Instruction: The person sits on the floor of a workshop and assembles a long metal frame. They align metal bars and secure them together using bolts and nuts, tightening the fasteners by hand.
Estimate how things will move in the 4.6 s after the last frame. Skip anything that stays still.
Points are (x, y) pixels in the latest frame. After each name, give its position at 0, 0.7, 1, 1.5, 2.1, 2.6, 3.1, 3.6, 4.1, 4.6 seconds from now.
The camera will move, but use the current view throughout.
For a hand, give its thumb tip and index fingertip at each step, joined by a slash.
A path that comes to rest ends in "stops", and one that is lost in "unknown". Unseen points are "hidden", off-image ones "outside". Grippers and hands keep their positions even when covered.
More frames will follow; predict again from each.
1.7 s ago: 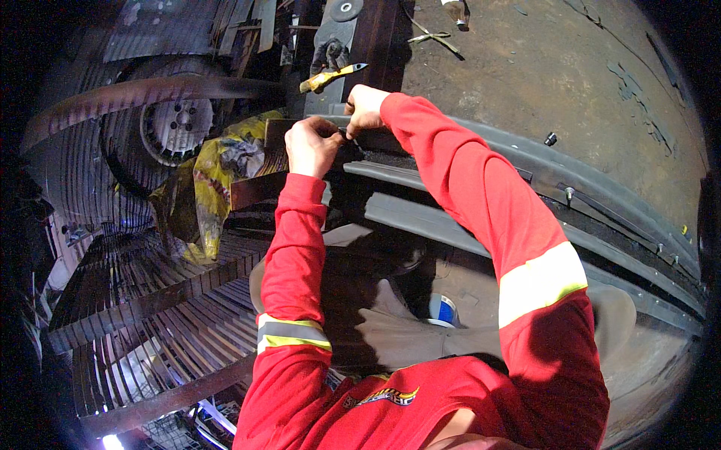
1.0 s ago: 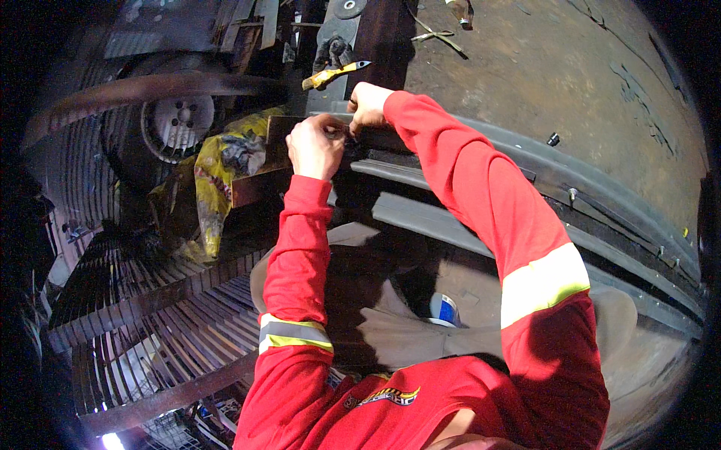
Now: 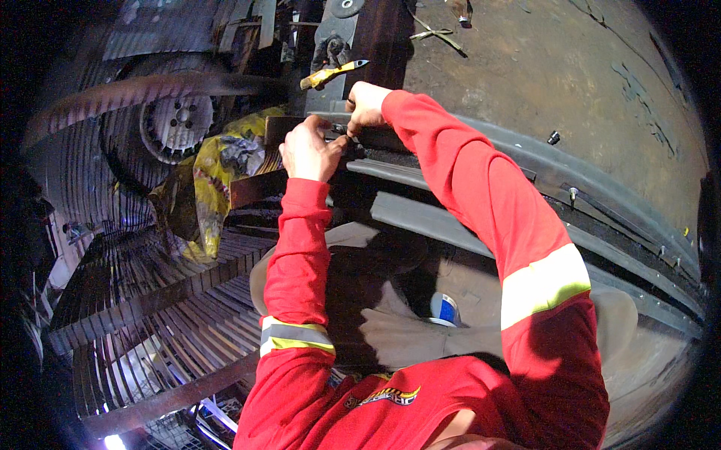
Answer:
left hand: (340, 133)/(325, 128) (326, 126)/(331, 116) (339, 136)/(330, 133) (336, 127)/(326, 129) (338, 129)/(323, 131) (335, 132)/(322, 129) (338, 128)/(335, 120) (333, 129)/(322, 129) (337, 128)/(322, 126) (332, 117)/(323, 116)
right hand: (353, 133)/(353, 119) (352, 132)/(355, 120) (351, 132)/(353, 120) (352, 134)/(352, 122) (354, 133)/(352, 121) (354, 133)/(353, 121) (353, 129)/(351, 119) (342, 133)/(344, 119) (349, 135)/(347, 119) (336, 116)/(333, 101)

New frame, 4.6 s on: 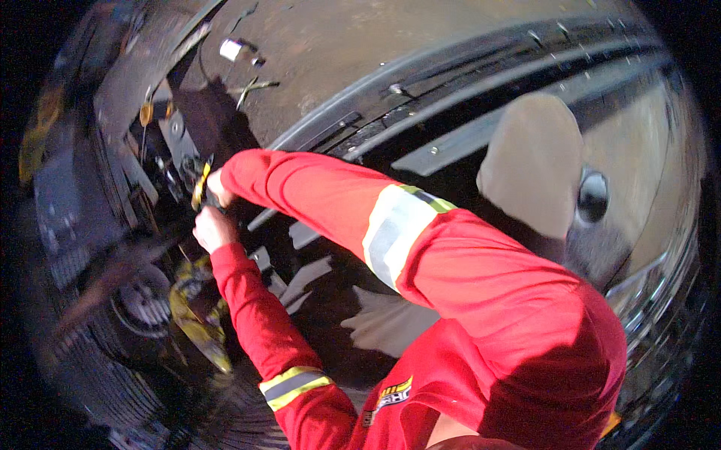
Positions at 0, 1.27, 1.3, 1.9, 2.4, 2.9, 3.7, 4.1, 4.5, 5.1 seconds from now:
small steel nut: (395, 89) (395, 89) (395, 89) (395, 89) (395, 89) (395, 89) (353, 89) (336, 91) (340, 95) (344, 96)
left hand: (221, 213)/(217, 217) (210, 189)/(202, 182) (210, 188)/(201, 180) (211, 192)/(208, 199) (216, 191)/(201, 175) (226, 190)/(214, 179) (210, 201)/(210, 202) stops
right hand: (225, 210)/(216, 201) (312, 204)/(308, 195) (317, 205)/(312, 196) (385, 222)/(380, 214) (379, 222)/(367, 222) (388, 227)/(375, 225) (346, 114)/(342, 102) (351, 104)/(339, 100) (355, 106)/(342, 104) (350, 104)/(345, 98)

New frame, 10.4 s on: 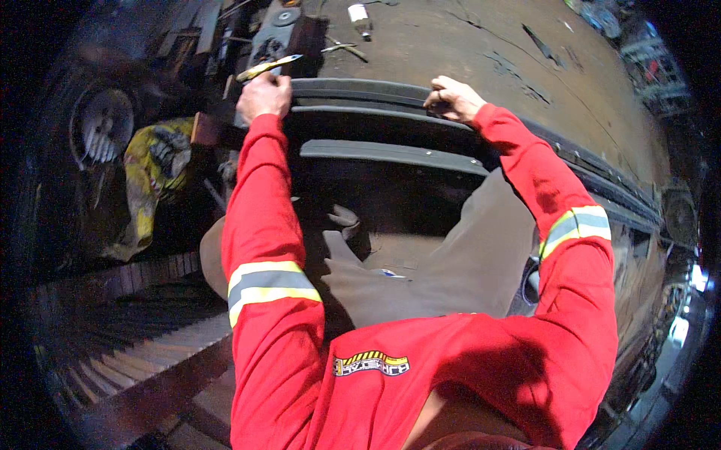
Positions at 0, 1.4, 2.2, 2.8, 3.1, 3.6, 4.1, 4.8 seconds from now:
long grey metal frame: (453, 137) (453, 137) (451, 112) (427, 100) (430, 100) (438, 109) (436, 125) (501, 142)
left hand: (280, 77)/(273, 82) (283, 414)/(279, 413) (310, 173)/(310, 167) (331, 124)/(337, 68) (331, 123)/(332, 74) (337, 142)/(329, 102) (342, 147)/(329, 116) (442, 89)/(444, 86)
right hand: (442, 112)/(435, 101) (456, 69)/(449, 61) (443, 125)/(458, 82) (463, 136)/(455, 83) (457, 137)/(456, 85) (449, 158)/(453, 116) (448, 164)/(451, 135) (430, 170)/(425, 158)

